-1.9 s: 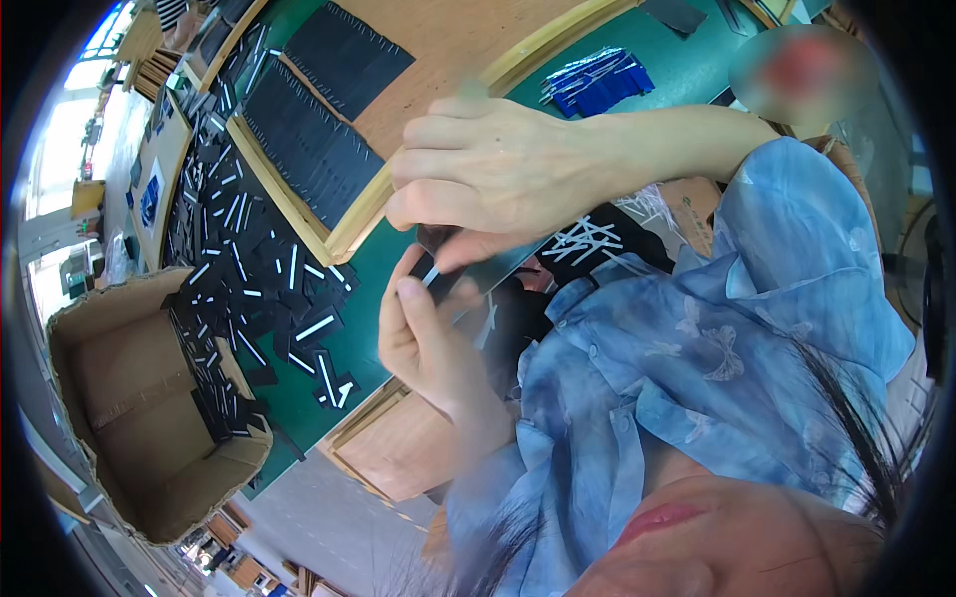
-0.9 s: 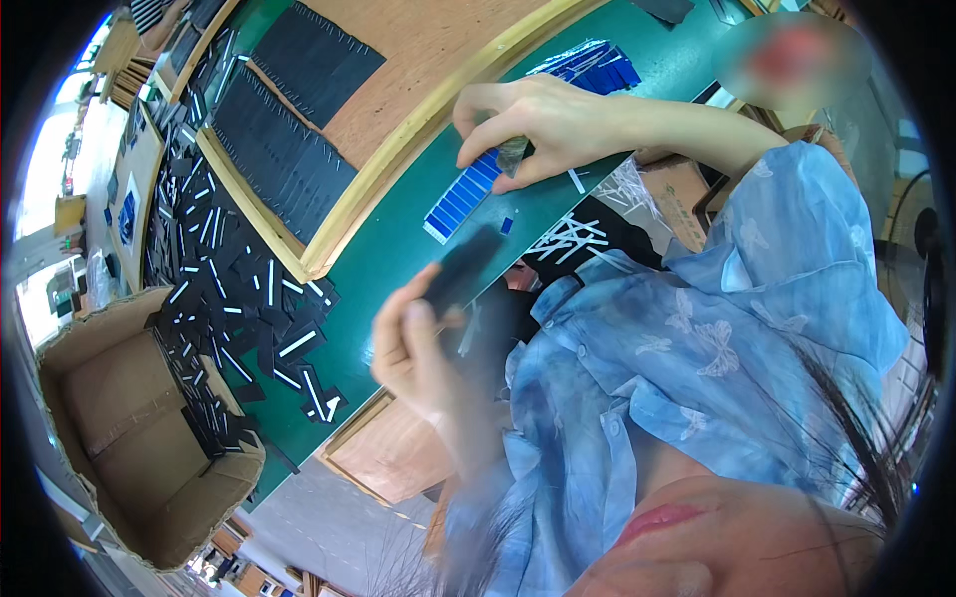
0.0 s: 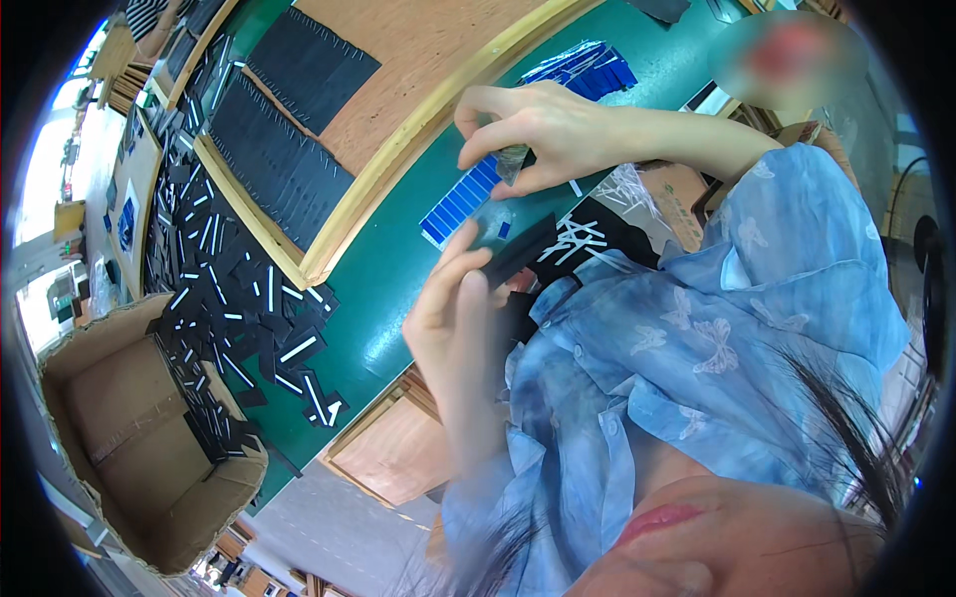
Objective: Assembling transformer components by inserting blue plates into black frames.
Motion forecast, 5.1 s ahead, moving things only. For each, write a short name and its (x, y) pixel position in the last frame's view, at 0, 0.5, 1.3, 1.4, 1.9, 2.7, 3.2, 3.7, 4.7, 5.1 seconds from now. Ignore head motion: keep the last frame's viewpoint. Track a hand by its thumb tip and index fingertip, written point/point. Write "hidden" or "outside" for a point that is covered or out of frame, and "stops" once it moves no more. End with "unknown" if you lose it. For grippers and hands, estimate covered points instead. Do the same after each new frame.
black backing card: (518, 251) (381, 283) (442, 245) (442, 242) (441, 246) (436, 252) (437, 253) (433, 253) (337, 104) (347, 99)
blue segmented plate: (462, 200) (470, 204) (464, 253) (465, 248) (461, 252) (456, 258) (454, 260) (452, 257) hidden hidden
small metal blade tool: (511, 163) (558, 210) (545, 203) (542, 200) (529, 209) (526, 214) (498, 168) (496, 153) (359, 78) (347, 67)
left hand: (471, 271)/(481, 252) (318, 356)/(354, 296) (354, 317)/(416, 252) (373, 300)/(416, 252) (396, 285)/(412, 254) (391, 290)/(407, 258) (390, 297)/(406, 264) (393, 289)/(400, 265) (384, 290)/(359, 269) (383, 299)/(358, 273)
right hand: (503, 185)/(482, 164) (519, 192)/(496, 202) (516, 220)/(483, 207) (516, 223)/(485, 209) (511, 244)/(485, 219) (506, 251)/(480, 225) (489, 247)/(456, 200) (472, 219)/(484, 199) (364, 98)/(344, 85) (354, 93)/(332, 72)

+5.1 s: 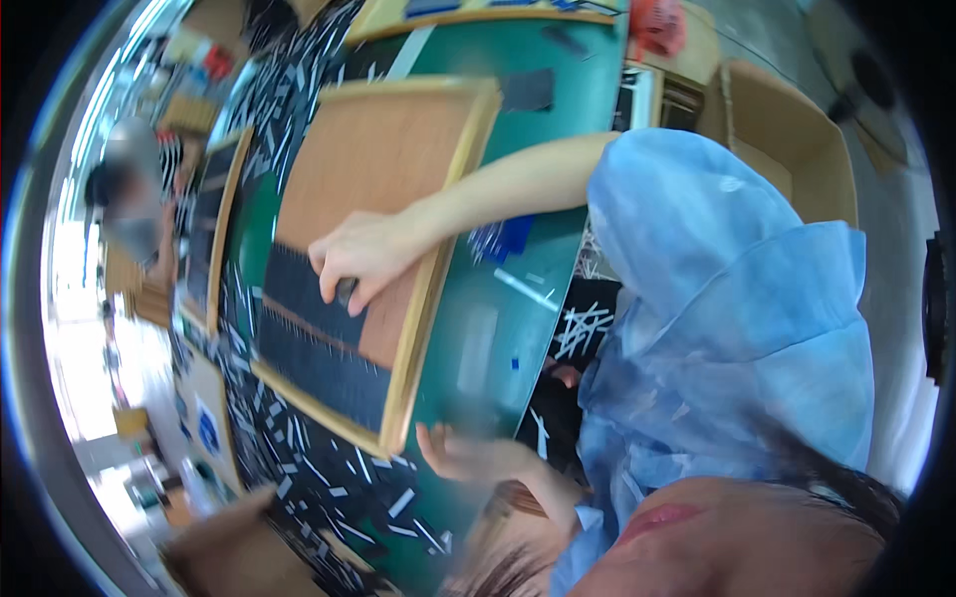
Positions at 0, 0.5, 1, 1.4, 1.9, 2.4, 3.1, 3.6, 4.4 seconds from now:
small metal blade tool: (345, 291) hidden hidden hidden hidden hidden hidden (484, 189) (457, 336)
stack of blue plates: hidden outside outside outside outside outside (541, 44) (465, 253) (470, 367)
left hand: (444, 445)/(422, 432) (435, 445)/(414, 431) (436, 448)/(419, 435) (435, 438)/(418, 430) (435, 430)/(417, 427) (432, 426)/(411, 419) (439, 435)/(418, 426) (495, 375)/(444, 365) (490, 372)/(424, 370)
right hand: (360, 309)/(337, 298) outside outside outside outside outside outside (495, 227)/(473, 221) (482, 338)/(468, 328)

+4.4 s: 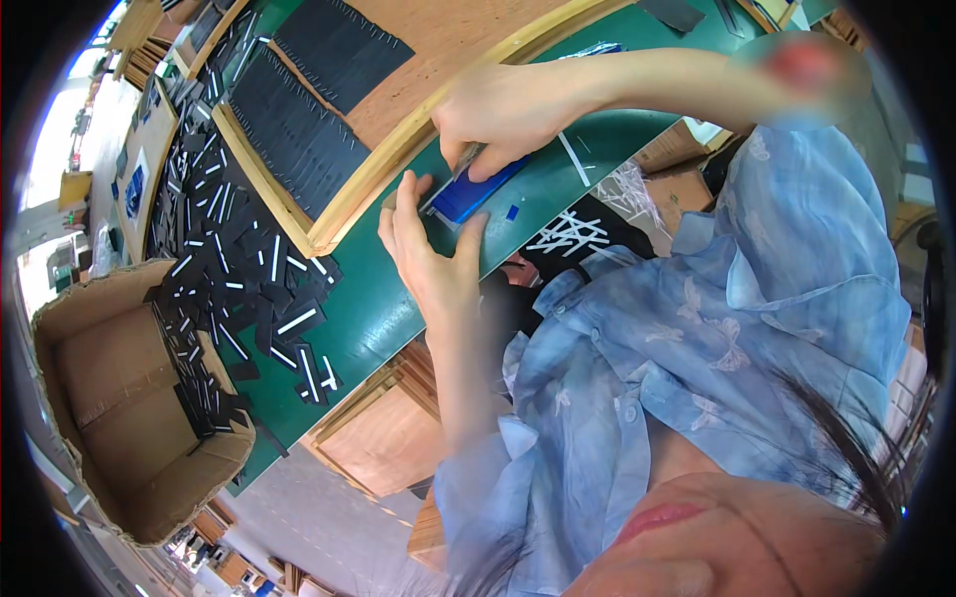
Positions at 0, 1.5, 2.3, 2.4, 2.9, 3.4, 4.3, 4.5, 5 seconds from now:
small metal blade tool: (468, 157) hidden (595, 134) (605, 141) (561, 184) (584, 155) (538, 146) (536, 147) (585, 118)
stack of blue plates: (472, 191) (455, 216) (502, 163) (501, 162) (507, 162) (496, 169) (471, 186) stops
blue segmented plate: hidden hidden hidden hidden hidden hidden (478, 181) (477, 181) (500, 159)
left hand: (477, 217)/(410, 173) (442, 239)/(428, 211) (525, 188)/(478, 139) (521, 176)/(482, 132) (514, 171)/(494, 136) (515, 177)/(485, 137) (471, 218)/(420, 175) (471, 217)/(417, 176) (474, 219)/(394, 178)
right hand: (495, 173)/(483, 156) (472, 220)/(458, 196) (551, 148)/(540, 103) (561, 148)/(550, 110) (541, 198)/(506, 136) (551, 177)/(522, 129) (522, 172)/(501, 143) (518, 169)/(499, 144) (550, 147)/(528, 121)

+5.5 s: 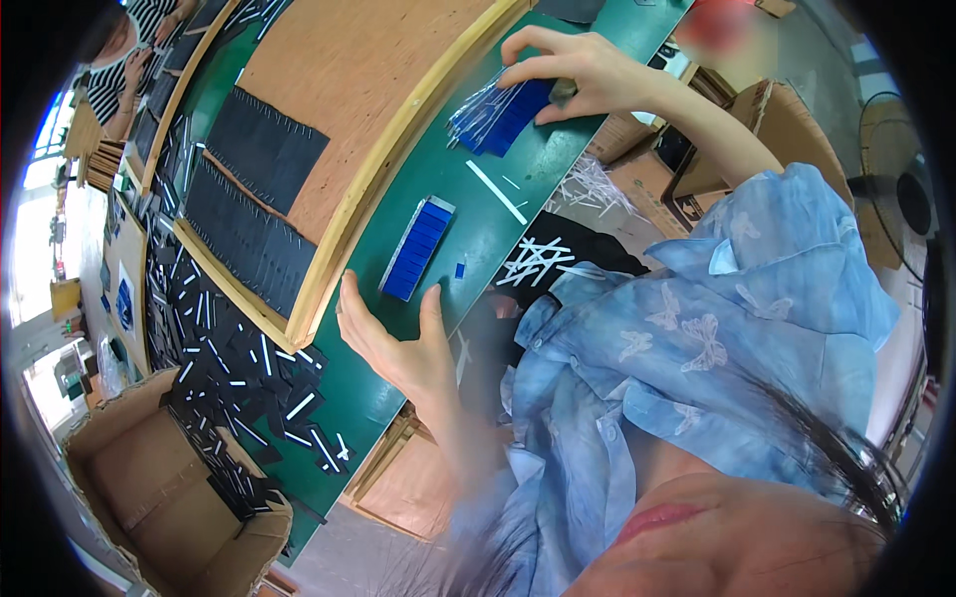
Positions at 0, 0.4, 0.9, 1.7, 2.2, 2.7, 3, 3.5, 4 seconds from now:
small metal blade tool: (563, 93) (530, 88) (500, 159) (430, 345) hidden hidden hidden (468, 212) (486, 251)
blue segmented plate: (518, 115) (485, 112) (475, 114) (480, 117) (480, 117) (480, 117) (480, 117) hidden hidden
black backing card: hidden hidden hidden (406, 344) (436, 336) (420, 342) (354, 375) (366, 370) (401, 312)
blue segmented plate: (418, 249) (418, 249) (418, 249) (418, 249) (418, 249) (418, 249) (418, 249) (418, 258) (422, 313)
left hand: (433, 290)/(349, 276) (426, 306)/(352, 294) (282, 426)/(261, 430) (385, 361)/(380, 332) (390, 348)/(399, 310) (390, 348)/(397, 318) (334, 425)/(329, 395) (342, 429)/(345, 393) (337, 411)/(374, 332)
right hand: (549, 107)/(516, 81) (508, 105)/(481, 80) (486, 101)/(449, 76) (437, 337)/(379, 331) (425, 317)/(420, 304) (439, 322)/(424, 315) (504, 294)/(484, 297) (451, 221)/(421, 216) (461, 275)/(415, 278)

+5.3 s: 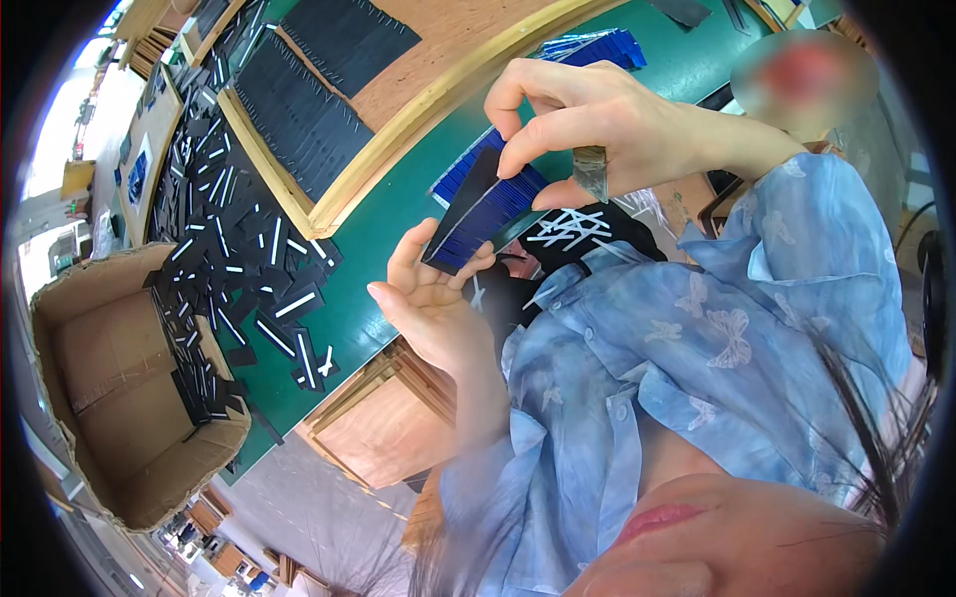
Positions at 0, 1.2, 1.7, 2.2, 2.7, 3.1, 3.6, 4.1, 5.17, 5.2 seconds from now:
small metal blade tool: (592, 172) (568, 164) (570, 165) (526, 119) (537, 123) (490, 123) (404, 48) (430, 52) hidden hidden
black backing card: (465, 204) (463, 208) (462, 210) (472, 209) (454, 211) (422, 174) (375, 78) (388, 74) stops
black backing card: hidden hidden hidden hidden hidden hidden hidden (273, 249) (437, 263) (445, 261)
white adhesive liner strip: hidden hidden hidden hidden hidden hidden hidden (275, 244) (427, 265) (437, 266)
left hand: (362, 288)/(424, 225) (417, 240)/(435, 218) (417, 240)/(435, 218) (426, 246)/(437, 225) (400, 241)/(386, 241) (393, 202)/(438, 170) (427, 226)/(434, 204) (277, 266)/(266, 273) (399, 258)/(397, 232) (396, 255)/(398, 230)
right hand: (553, 192)/(530, 172) (541, 205)/(512, 181) (542, 212)/(512, 184) (517, 187)/(473, 131) (502, 178)/(503, 172) (460, 202)/(412, 167) (401, 60)/(392, 46) (419, 76)/(399, 63) (452, 235)/(434, 217) (463, 237)/(451, 222)

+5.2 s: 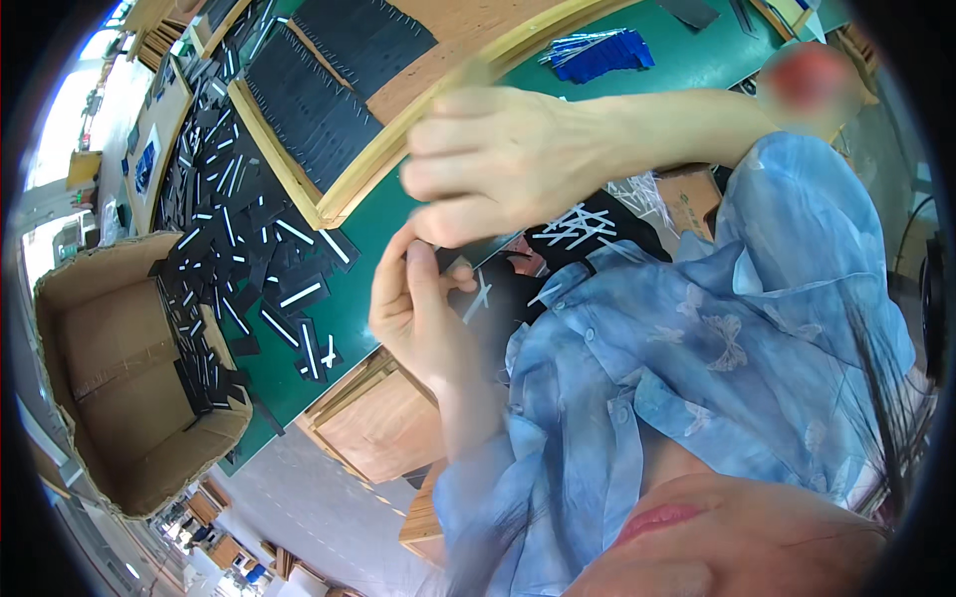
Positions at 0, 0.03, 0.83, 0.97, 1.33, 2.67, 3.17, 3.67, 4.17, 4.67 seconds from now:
small metal blade tool: hidden hidden (562, 140) (585, 158) (580, 159) (561, 164) (558, 166) (520, 157) (483, 150) (532, 105)
black backing card: (445, 254) (453, 252) (401, 241) (405, 236) (457, 210) (457, 203) (455, 203) (449, 211) (452, 229) (442, 199)
blue segmented plate: hidden hidden (491, 159) (494, 157) (487, 203) (481, 208) (477, 209) (469, 218) (471, 232) (460, 206)
left hand: (407, 247)/(406, 222) (404, 245)/(406, 221) (344, 299)/(366, 257) (342, 298)/(372, 252) (356, 272)/(422, 217) (409, 232)/(428, 211) (405, 234)/(425, 213) (405, 237)/(425, 216) (427, 241)/(434, 221) (398, 239)/(400, 233)
right hand: (461, 225)/(444, 207) (472, 228)/(460, 212) (537, 138)/(512, 120) (541, 146)/(516, 139) (537, 176)/(502, 156) (534, 204)/(501, 173) (530, 210)/(500, 179) unknown

